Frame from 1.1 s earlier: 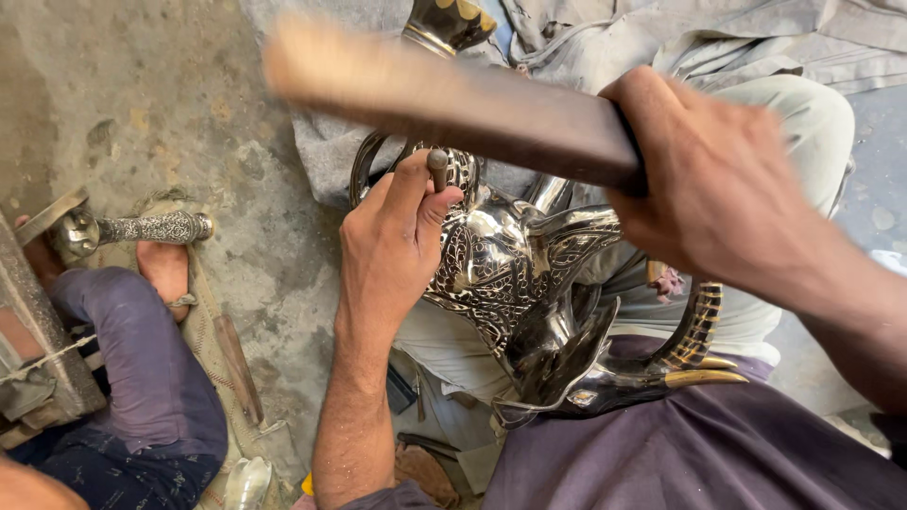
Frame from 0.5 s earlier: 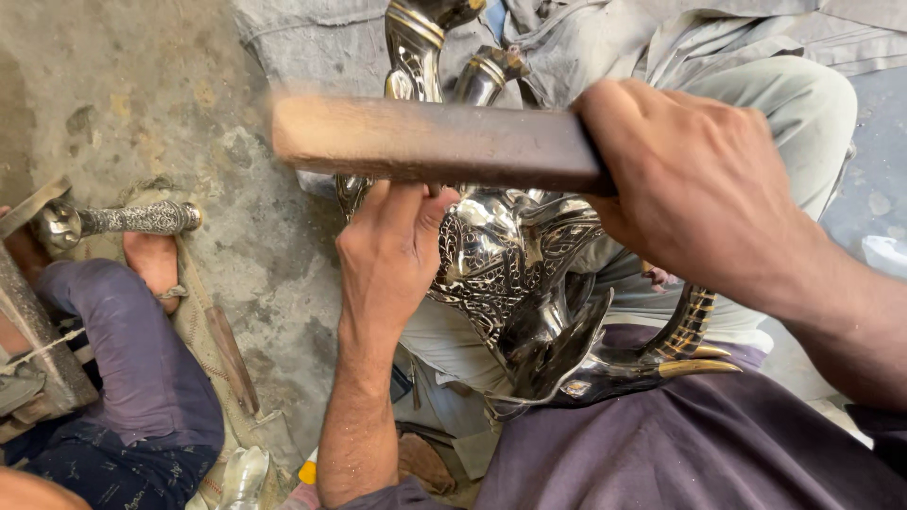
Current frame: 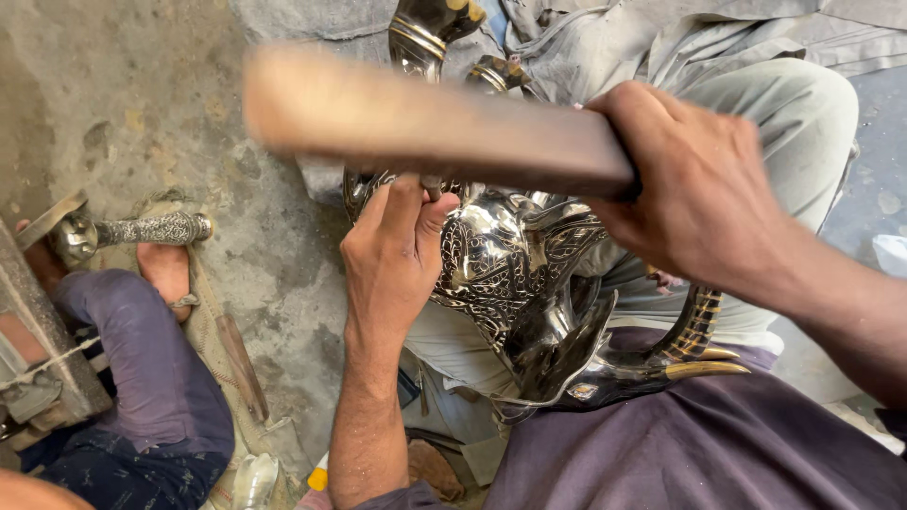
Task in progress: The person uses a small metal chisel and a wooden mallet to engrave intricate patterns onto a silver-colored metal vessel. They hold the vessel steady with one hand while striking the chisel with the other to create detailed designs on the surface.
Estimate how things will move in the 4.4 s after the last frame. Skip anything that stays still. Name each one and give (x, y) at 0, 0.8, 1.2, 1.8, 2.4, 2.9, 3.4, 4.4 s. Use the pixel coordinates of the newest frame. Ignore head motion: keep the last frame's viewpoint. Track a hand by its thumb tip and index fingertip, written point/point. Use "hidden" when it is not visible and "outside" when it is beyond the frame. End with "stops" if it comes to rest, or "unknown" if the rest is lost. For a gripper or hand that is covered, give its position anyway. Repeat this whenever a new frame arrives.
wooden mallet stick: (461, 127) (519, 202) (519, 113) (477, 115) (488, 69) (601, 28) (572, 85) (598, 85)
small metal chisel: (432, 187) (388, 209) (369, 219) (394, 209) (391, 215) (422, 196) (408, 209) (391, 219)
left hand: (453, 196)/(432, 175) (409, 237)/(407, 240) (404, 216)/(380, 206) (423, 214)/(399, 199) (423, 217)/(393, 202) (436, 217)/(418, 185) (434, 213)/(406, 196) (419, 222)/(393, 212)
right hand: (600, 188)/(613, 122) (528, 175)/(553, 165) (587, 185)/(585, 75) (573, 135)/(514, 44) (597, 94)/(559, 31) (620, 90)/(625, 10) (643, 85)/(576, 31) (653, 90)/(625, 25)

